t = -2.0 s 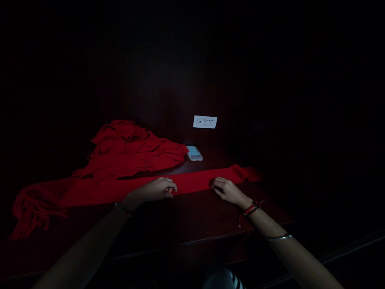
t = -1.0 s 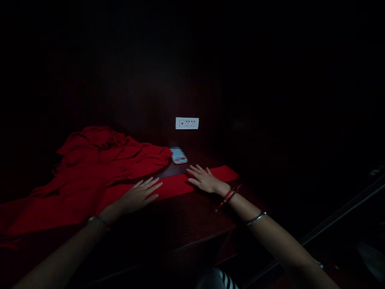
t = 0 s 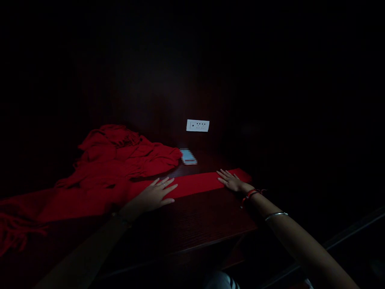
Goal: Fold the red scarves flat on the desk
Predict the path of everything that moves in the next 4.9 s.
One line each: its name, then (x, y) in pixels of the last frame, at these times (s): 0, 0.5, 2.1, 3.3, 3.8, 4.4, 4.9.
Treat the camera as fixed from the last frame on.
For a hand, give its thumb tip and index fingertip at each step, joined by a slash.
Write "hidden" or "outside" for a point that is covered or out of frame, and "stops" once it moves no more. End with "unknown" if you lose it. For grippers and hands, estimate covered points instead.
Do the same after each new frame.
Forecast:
long red fringed scarf: (153, 189) (153, 189) (175, 202) (160, 204) (160, 204) (175, 191) (185, 183)
left hand: (174, 202)/(177, 187) (121, 205)/(119, 190) (60, 219)/(91, 197) (95, 206)/(95, 197) (138, 207)/(144, 192) (167, 210)/(170, 190) (162, 197)/(175, 180)
right hand: (218, 179)/(217, 172) (179, 188)/(174, 176) (170, 219)/(162, 198) (169, 217)/(163, 200) (192, 188)/(188, 174) (223, 186)/(222, 167) (235, 154)/(231, 152)

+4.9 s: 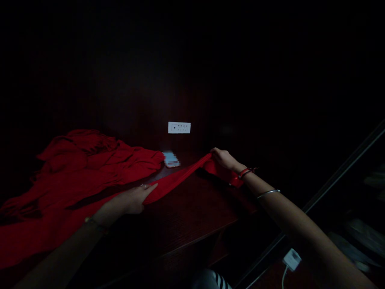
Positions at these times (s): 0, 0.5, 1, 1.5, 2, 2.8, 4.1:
long red fringed scarf: (161, 188) (148, 180) (149, 167) (158, 183) (153, 183) (143, 183) (157, 180)
left hand: (143, 204)/(157, 185) (128, 177)/(143, 169) (136, 173)/(144, 167) (158, 180)/(162, 177) (188, 185)/(187, 179) (187, 180)/(189, 177) (168, 187)/(172, 179)
right hand: (214, 154)/(211, 153) (214, 162)/(215, 163) (216, 160)/(215, 159) (215, 178)/(215, 174) unknown

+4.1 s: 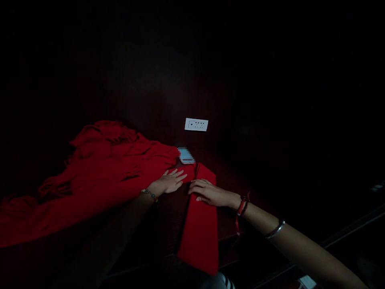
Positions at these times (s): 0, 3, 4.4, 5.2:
long red fringed scarf: (180, 174) (172, 176) (182, 176) (175, 175)
left hand: (183, 182)/(187, 175) (185, 203)/(182, 202) unknown
right hand: (197, 198)/(190, 193) (194, 173)/(191, 160) (201, 167)/(201, 166) (188, 171)/(188, 163)

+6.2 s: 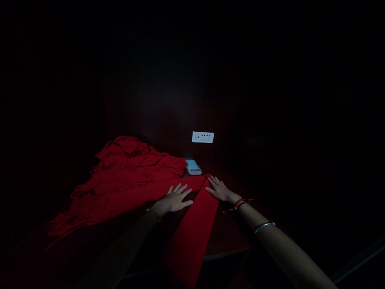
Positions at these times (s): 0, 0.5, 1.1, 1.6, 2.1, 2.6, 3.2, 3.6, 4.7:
long red fringed scarf: (194, 186) (184, 185) (177, 187) (175, 186) (173, 185) (175, 181) (178, 179) (187, 181) (178, 198)
left hand: (193, 202)/(191, 189) (133, 191)/(132, 183) (119, 207)/(120, 193) unknown
right hand: (205, 187)/(208, 177) (196, 204)/(195, 190) (198, 205)/(195, 194) unknown

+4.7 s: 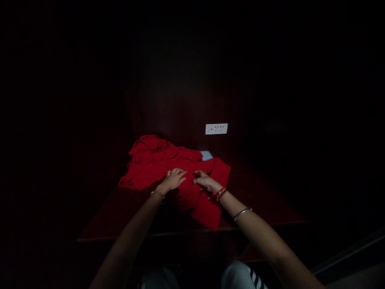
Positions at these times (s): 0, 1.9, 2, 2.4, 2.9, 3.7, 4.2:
long red fringed scarf: (196, 185) (206, 175) (207, 174) (208, 184) stops
left hand: (185, 179)/(187, 172) (189, 165)/(190, 164) (192, 167)/(193, 165) (202, 180)/(202, 181) (200, 176)/(200, 175) (201, 180)/(196, 183) (201, 183)/(197, 183)
right hand: (194, 182)/(193, 172) (214, 189)/(213, 191) (214, 187)/(213, 189) (213, 177)/(211, 178) (207, 169)/(205, 168) (215, 192)/(217, 192) (213, 187)/(214, 190)

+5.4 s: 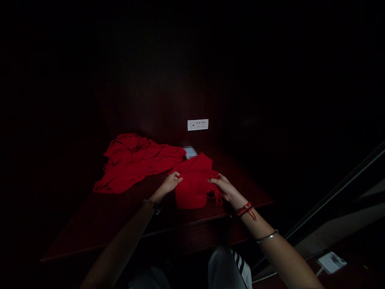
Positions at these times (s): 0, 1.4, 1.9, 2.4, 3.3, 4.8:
long red fringed scarf: (192, 179) (194, 185) (191, 184) (190, 186) (200, 186) (195, 180)
left hand: (182, 178)/(181, 178) (176, 167)/(174, 162) unknown
right hand: (209, 180)/(211, 174) (207, 185)/(203, 178) (207, 183)/(202, 175) (207, 186)/(202, 177) (223, 185)/(218, 181) (212, 189)/(211, 180)

